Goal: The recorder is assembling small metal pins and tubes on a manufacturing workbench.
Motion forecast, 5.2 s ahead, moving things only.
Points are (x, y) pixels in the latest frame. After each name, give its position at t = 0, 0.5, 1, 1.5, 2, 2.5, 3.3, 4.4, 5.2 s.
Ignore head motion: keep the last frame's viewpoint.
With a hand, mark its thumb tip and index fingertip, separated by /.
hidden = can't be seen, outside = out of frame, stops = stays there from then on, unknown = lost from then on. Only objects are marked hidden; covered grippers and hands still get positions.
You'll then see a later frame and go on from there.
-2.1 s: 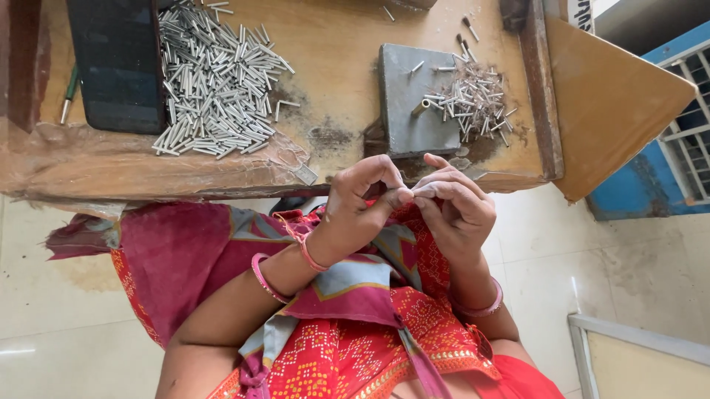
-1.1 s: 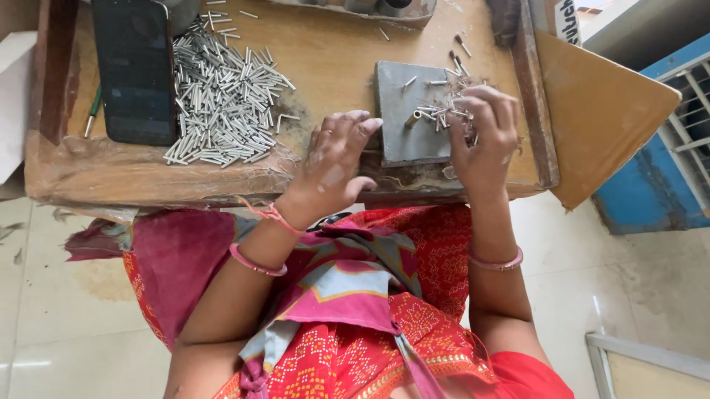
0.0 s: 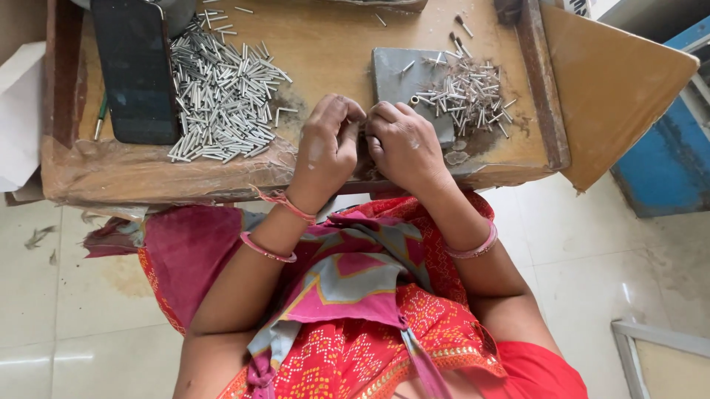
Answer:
small silver metal tube: (288, 110) (288, 110) (288, 110) (288, 110) hidden hidden (407, 176) (404, 180) (408, 188)
tuft of brown bristles: hidden (367, 137) (375, 151) (384, 168) (383, 175) (394, 177) (411, 180) hidden hidden
left hand: (353, 122)/(355, 115) (359, 142)/(357, 133) (394, 178)/(391, 170) (381, 167)/(375, 174) (296, 129)/(302, 114) (384, 168)/(390, 156) (392, 179)/(395, 173) (393, 183)/(387, 179) (404, 192)/(395, 188)
right hand: (372, 139)/(372, 130) (381, 134)/(382, 127) (405, 175)/(397, 172) (388, 174)/(397, 167) (388, 177)/(390, 172) (409, 160)/(403, 161) (423, 182)/(424, 176) (402, 188)/(410, 161) (414, 191)/(422, 185)

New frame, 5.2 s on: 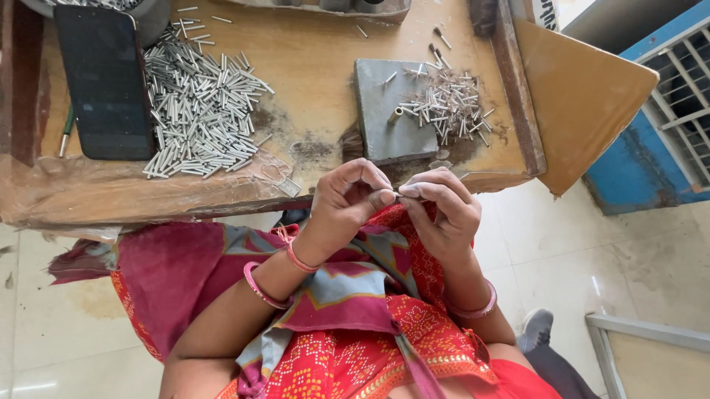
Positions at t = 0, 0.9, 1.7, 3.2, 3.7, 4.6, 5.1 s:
tuft of brown bristles: hidden hidden hidden (379, 183) (343, 153) (366, 178) hidden
left hand: (392, 196)/(383, 193) (381, 174)/(372, 177) (320, 107)/(345, 96) (365, 180)/(371, 176) (328, 150)/(325, 150) (284, 150)/(290, 128) (362, 180)/(372, 165)
right hand: (401, 195)/(409, 189) (386, 167)/(390, 163) (352, 152)/(350, 139) (382, 184)/(391, 178) (355, 163)/(353, 148) (372, 179)/(374, 174) (392, 171)/(387, 173)

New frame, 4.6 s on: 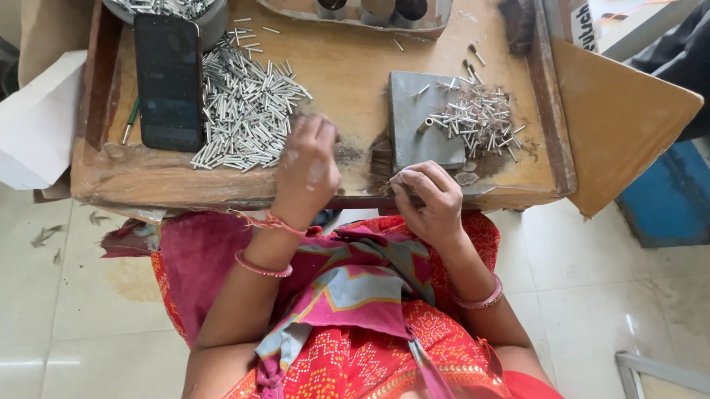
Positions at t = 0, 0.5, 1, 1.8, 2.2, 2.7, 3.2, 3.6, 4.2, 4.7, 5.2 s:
tuft of brown bristles: (392, 181) hidden hidden (412, 193) (414, 196) hidden hidden hidden hidden hidden hidden
left hand: (317, 149)/(325, 129) (388, 181)/(400, 166) (397, 205)/(407, 185) (401, 196)/(392, 190) (403, 200)/(395, 193) (400, 196)/(394, 191) (405, 199)/(399, 197) (407, 198)/(401, 200) (404, 192)/(407, 182) (408, 199)/(411, 194) (402, 205)/(409, 198)
right hand: (398, 182)/(400, 177) (418, 176)/(412, 177) (414, 202)/(409, 191) (422, 194)/(422, 191) (422, 195)/(423, 190) (414, 195)/(416, 186) (420, 196)/(421, 188) (419, 200)/(422, 194) (418, 192)/(435, 165) (412, 203)/(426, 188) (418, 202)/(424, 196)

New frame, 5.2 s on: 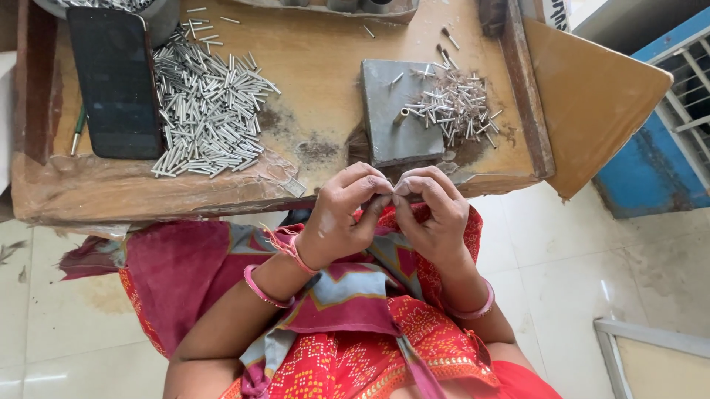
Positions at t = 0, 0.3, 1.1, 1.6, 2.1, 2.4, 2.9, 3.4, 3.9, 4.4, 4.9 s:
small silver metal tube: hidden hidden hidden hidden hidden (372, 176) (382, 186) (383, 190) (385, 195) hidden hidden
left hand: (381, 197)/(388, 190) (388, 205)/(391, 199) (341, 176)/(341, 165) (344, 200)/(348, 190) (341, 171)/(357, 130) (370, 179)/(368, 172) (375, 187)/(364, 188) (378, 194)/(369, 190) (382, 195)/(369, 196) (372, 176)/(363, 182) (358, 138)/(356, 128)
right hand: (398, 193)/(403, 187) (402, 194)/(407, 189) (395, 186)/(397, 184) (374, 184)/(369, 168) (363, 173)/(370, 151) (380, 183)/(386, 171) (392, 187)/(399, 182) (388, 193)/(394, 187) (389, 198)/(395, 193) (383, 185)/(382, 176) (436, 111)/(444, 103)

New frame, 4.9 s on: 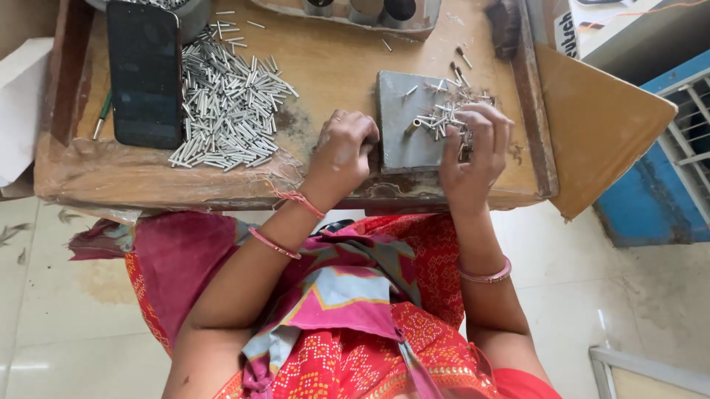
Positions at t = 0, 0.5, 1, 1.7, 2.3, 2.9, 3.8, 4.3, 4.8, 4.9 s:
tuft of brown bristles: hidden hidden hidden hidden (402, 193) (363, 151) (383, 184) (381, 188) hidden hidden
left hand: (372, 144)/(371, 134) (357, 107)/(371, 106) (362, 155)/(363, 140) (391, 192)/(404, 165) (387, 194)/(393, 188) (347, 148)/(344, 149) (266, 123)/(277, 116) (340, 148)/(345, 141) (400, 186)/(401, 169) (399, 188)/(404, 176)
right hand: (450, 121)/(458, 115) (378, 152)/(373, 142) (373, 155)/(374, 145) (403, 183)/(402, 180) (406, 190)/(411, 188) (373, 173)/(374, 159) (386, 186)/(392, 182) (385, 190)/(391, 183) (421, 181)/(414, 181) (420, 183)/(413, 184)

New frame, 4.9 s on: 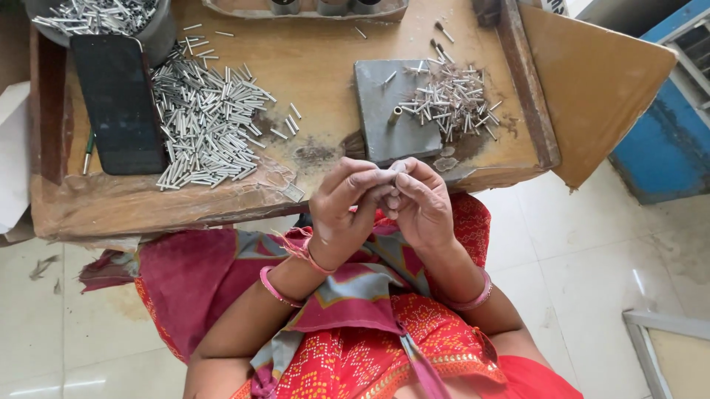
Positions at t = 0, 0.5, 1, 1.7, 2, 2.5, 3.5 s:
small silver metal tube: hidden hidden (395, 190) (391, 188) (395, 190) (398, 196) (401, 207)
left hand: (382, 182)/(383, 170) (385, 213)/(393, 189) (391, 196)/(384, 189) (388, 195)/(381, 190) (390, 197)/(383, 192) (392, 198)/(385, 199) (396, 203)/(381, 207)
right hand: (407, 174)/(400, 175) (410, 201)/(400, 186) (414, 195)/(415, 190) (405, 194)/(408, 188) (401, 193)/(403, 175) (405, 198)/(408, 182) (404, 204)/(412, 205)

